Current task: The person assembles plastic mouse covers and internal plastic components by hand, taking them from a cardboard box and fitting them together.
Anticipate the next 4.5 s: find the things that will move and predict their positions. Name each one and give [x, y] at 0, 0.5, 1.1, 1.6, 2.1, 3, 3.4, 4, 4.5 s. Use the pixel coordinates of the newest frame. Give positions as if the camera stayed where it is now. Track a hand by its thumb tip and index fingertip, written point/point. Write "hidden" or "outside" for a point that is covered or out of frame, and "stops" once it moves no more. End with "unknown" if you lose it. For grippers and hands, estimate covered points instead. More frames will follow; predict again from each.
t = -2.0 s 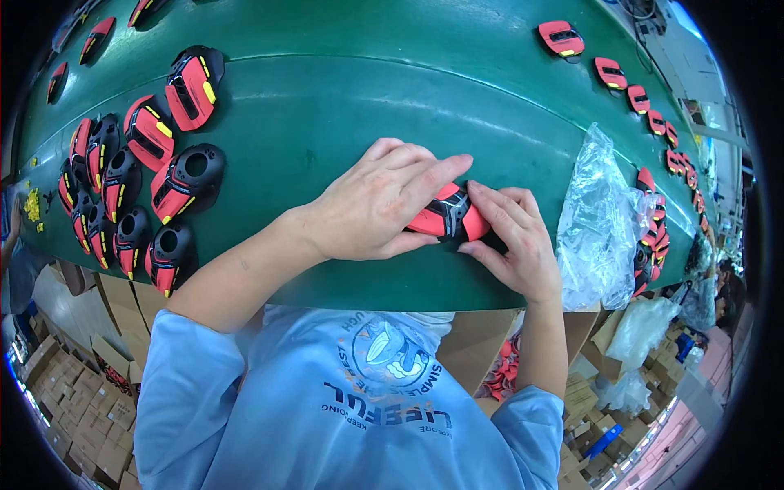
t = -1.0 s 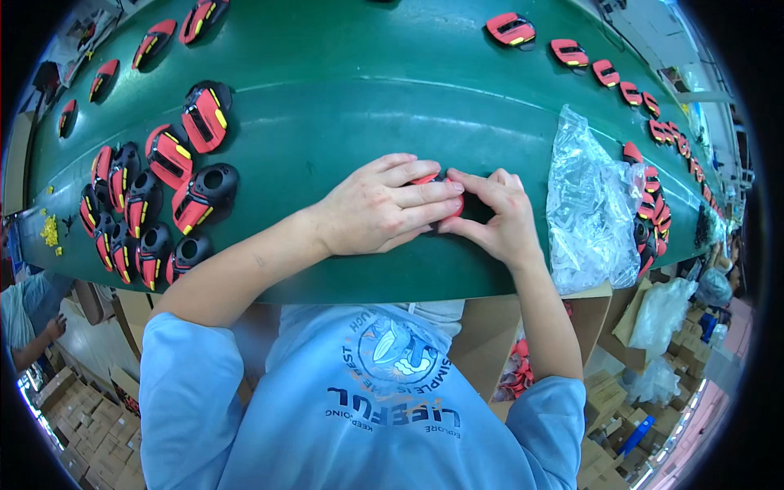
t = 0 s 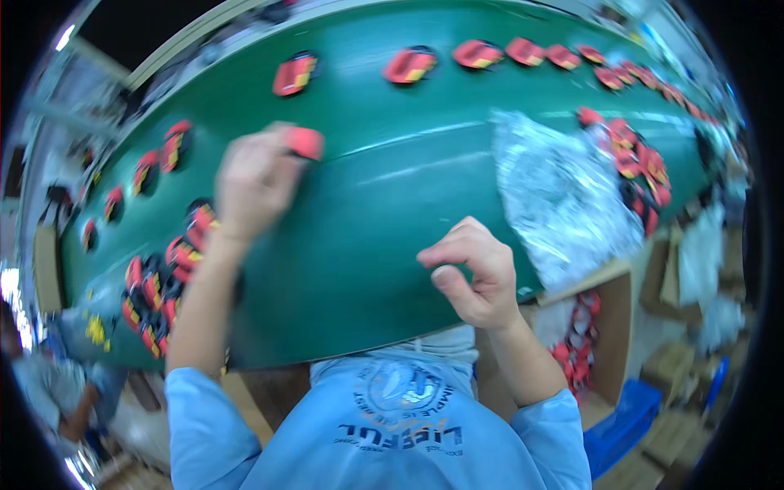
red and black mouse shell: [289, 145] [186, 146] stops
red and black mouse shell: [295, 73] [295, 68] [387, 251] [396, 255] [364, 247] [393, 260] [382, 259] [383, 261] [393, 255]
curved red plastic cover: [307, 143] [226, 110] stops
curved red plastic cover: hidden hidden hidden hidden hidden [545, 283] [414, 250] [416, 253] [420, 254]
left hand: [302, 165]/[295, 138] [310, 66]/[273, 48] [397, 268]/[392, 213] [397, 267]/[398, 223] [365, 253]/[368, 212] [394, 280]/[401, 220] [405, 284]/[402, 216] [402, 284]/[407, 217] [403, 277]/[421, 251]
right hand: [435, 261]/[433, 246] [554, 175]/[561, 178] [413, 246]/[418, 239] [410, 286]/[401, 250] [538, 293]/[540, 290] [564, 285]/[564, 256] [436, 249]/[433, 225] [430, 282]/[427, 231] [427, 275]/[427, 223]

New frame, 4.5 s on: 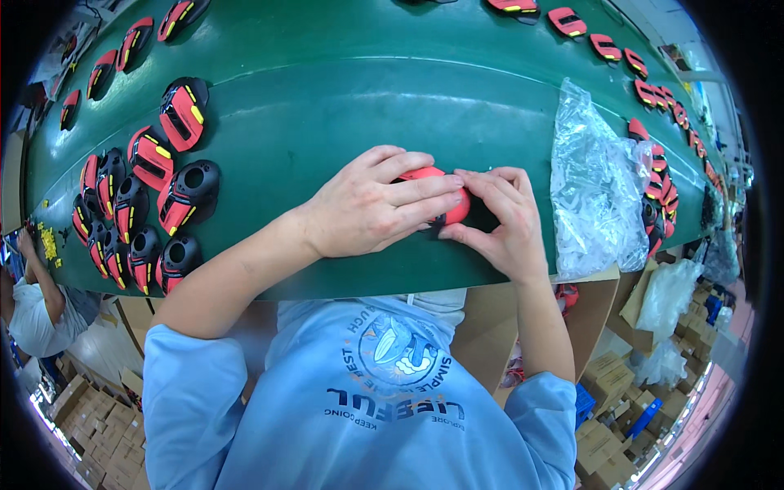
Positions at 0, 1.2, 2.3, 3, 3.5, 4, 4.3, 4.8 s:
red and black mouse shell: [429, 196] outside stops
red and black mouse shell: outside outside [442, 190] [446, 189] [445, 187] [447, 206] [437, 209] [448, 207]
curved red plastic cover: [457, 202] outside stops
curved red plastic cover: hidden hidden hidden hidden hidden [480, 213] [461, 213] [490, 205]
small translucent plastic insert: hidden hidden [439, 178] [413, 173] [414, 175] [452, 196] hidden hidden
left hand: [419, 222]/[452, 199] outside [416, 205]/[442, 160] [397, 182]/[432, 142] [399, 181]/[434, 140] [424, 221]/[459, 172] [436, 226]/[465, 174] [437, 228]/[469, 171]
right hand: [448, 227]/[467, 168] [605, 176]/[607, 184] [438, 228]/[445, 182] [538, 313]/[547, 310] [549, 308]/[554, 309] [493, 222]/[491, 195] [473, 206]/[475, 181] [462, 235]/[490, 171]

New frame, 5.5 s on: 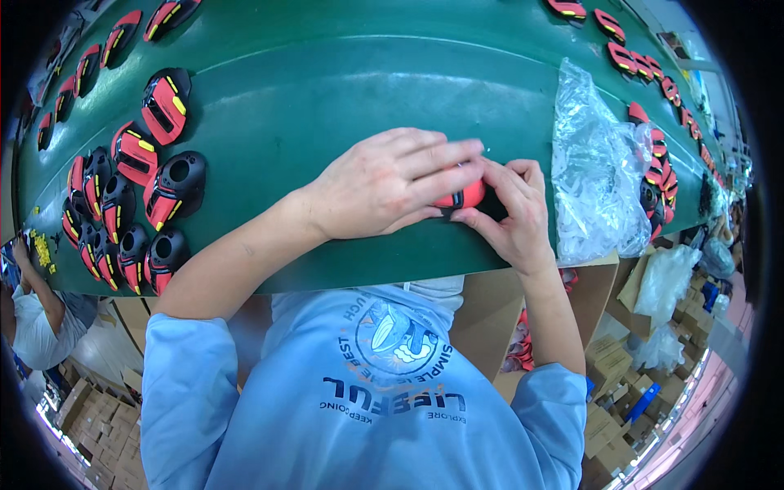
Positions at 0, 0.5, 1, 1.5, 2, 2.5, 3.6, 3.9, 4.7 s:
red and black mouse shell: [446, 192] [443, 185] [441, 192] [446, 195] [443, 189] [445, 187] [439, 184] [442, 184] [396, 163]
curved red plastic cover: [473, 190] [471, 183] [473, 191] [475, 193] [473, 189] [477, 193] [472, 190] [476, 191] [380, 169]
left hand: [434, 207]/[470, 163] [433, 204]/[467, 170] [433, 211]/[461, 160] [438, 214]/[472, 168] [439, 209]/[465, 166] [438, 214]/[473, 195] [435, 209]/[457, 157] [434, 212]/[456, 136] [393, 173]/[407, 113]
right hand: [456, 214]/[474, 155] [456, 212]/[476, 157] [457, 216]/[476, 163] [460, 221]/[479, 172] [455, 217]/[473, 161] [469, 212]/[481, 154] [620, 103]/[570, 38] [578, 62]/[574, 7] [383, 207]/[396, 171]

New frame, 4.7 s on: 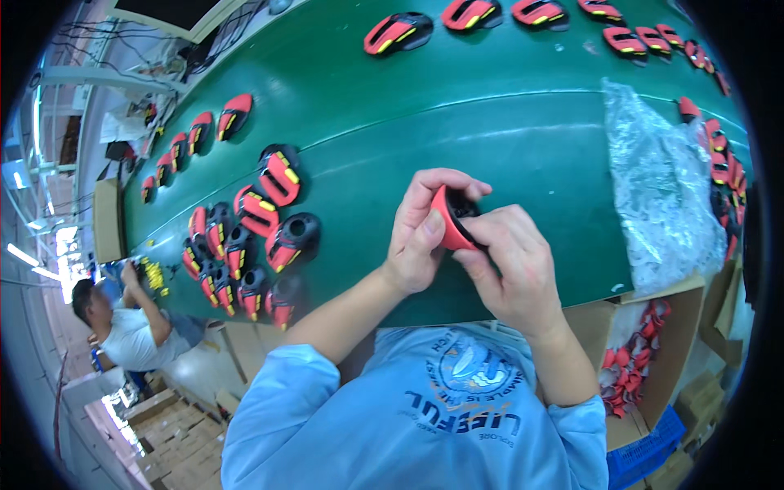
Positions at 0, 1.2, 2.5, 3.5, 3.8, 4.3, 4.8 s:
red and black mouse shell: [458, 218] [443, 239] [457, 229] [441, 400] [435, 397] [441, 213] [441, 213]
curved red plastic cover: [446, 224] [430, 261] [489, 216] [469, 414] [501, 407] [546, 290] [538, 274]
left hand: [452, 227]/[465, 174] [430, 248]/[439, 239] [464, 267]/[472, 191] [417, 425]/[439, 410] [408, 424]/[466, 386] [509, 315]/[502, 259] [508, 262]/[493, 270]
right hand: [452, 255]/[458, 225] [438, 278]/[446, 257] [528, 251]/[528, 198] [447, 431]/[473, 412] [479, 422]/[513, 398] [641, 302]/[573, 299] [577, 288]/[516, 224]

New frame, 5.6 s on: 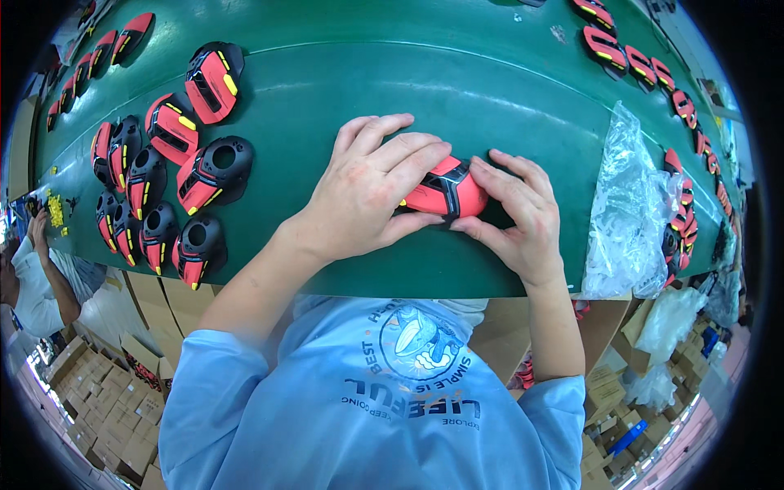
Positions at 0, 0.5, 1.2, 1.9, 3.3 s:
left hand: [425, 215]/[445, 147] [427, 210]/[465, 186] [421, 202]/[459, 187] [398, 220]/[433, 185] [428, 214]/[449, 195]
right hand: [455, 222]/[472, 169] [455, 219]/[471, 166] [452, 207]/[469, 157] [340, 169]/[352, 115] [386, 109]/[400, 45]

